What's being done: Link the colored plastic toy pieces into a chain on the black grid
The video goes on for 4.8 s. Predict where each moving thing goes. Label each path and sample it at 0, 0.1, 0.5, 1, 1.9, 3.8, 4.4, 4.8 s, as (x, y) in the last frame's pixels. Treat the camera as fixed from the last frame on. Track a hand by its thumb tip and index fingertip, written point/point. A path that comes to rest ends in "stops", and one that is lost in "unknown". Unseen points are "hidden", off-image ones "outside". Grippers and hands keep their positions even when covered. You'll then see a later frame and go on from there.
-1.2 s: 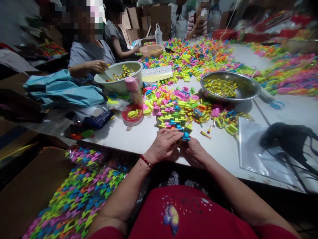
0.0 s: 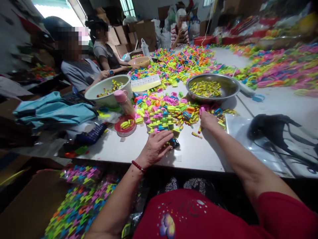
black grid of linked colorful toy pieces: (161, 127) (161, 127) (161, 127) (161, 127) (171, 122) (170, 132) (173, 115) (173, 115)
blue plastic toy piece: (172, 142) (172, 142) hidden hidden hidden (171, 139) (171, 133) hidden
pink plastic toy piece: (202, 112) (201, 112) (198, 125) (180, 134) hidden (177, 133) (178, 130) (178, 130)
clear plastic bag: (251, 143) (251, 143) (251, 143) (251, 143) (251, 143) (251, 143) (251, 143) (245, 133)
left hand: (172, 147)/(175, 135) (174, 145)/(177, 133) (181, 139)/(182, 130) (180, 140)/(180, 131) (180, 142)/(184, 133) (173, 122)/(174, 119) (225, 150)/(222, 153) (230, 144)/(221, 148)
right hand: (202, 118)/(203, 114) (204, 118)/(204, 114) (190, 133)/(191, 132) (177, 145)/(174, 143) unknown

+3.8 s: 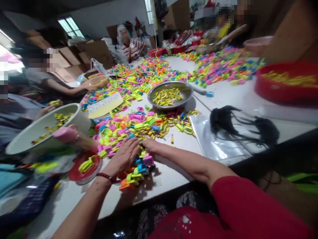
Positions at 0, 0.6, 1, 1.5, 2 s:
black grid of linked colorful toy pieces: (135, 167) (118, 163) (118, 163) (118, 163) hidden
clear plastic bag: (215, 139) (215, 139) (209, 136) (212, 142) (208, 137)
left hand: (140, 149)/(143, 142) (195, 166)/(195, 167) (200, 153)/(196, 157) (202, 140)/(203, 140) (190, 130)/(189, 135)
right hand: (143, 150)/(143, 150) (210, 141)/(207, 140) (213, 134)/(209, 136) (205, 129)/(204, 128) (198, 140)/(203, 134)

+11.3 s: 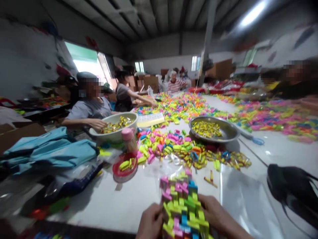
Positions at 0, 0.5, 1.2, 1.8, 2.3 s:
black grid of linked colorful toy pieces: (181, 209) (188, 220) (190, 213) (191, 206) (190, 212)
clear plastic bag: (176, 179) (179, 175) (186, 192) (190, 211) (192, 221)
left hand: (165, 209)/(165, 218) (161, 191)/(162, 195) (158, 228)/outside outside outside
right hand: (194, 203)/(196, 209) (196, 182)/(197, 190) (216, 224)/(222, 238) outside outside

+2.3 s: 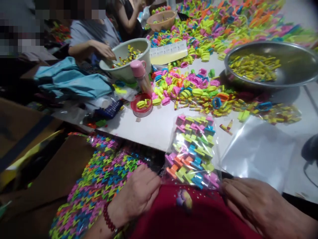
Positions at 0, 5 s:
left hand: (158, 184)/(158, 192) (200, 135)/(200, 129)
right hand: (229, 194)/(227, 200) (223, 104)/(226, 97)

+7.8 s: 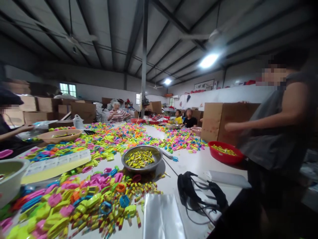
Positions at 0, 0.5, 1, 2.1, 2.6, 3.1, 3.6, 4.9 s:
right hand: (161, 210)/(155, 226) outside outside outside outside unknown

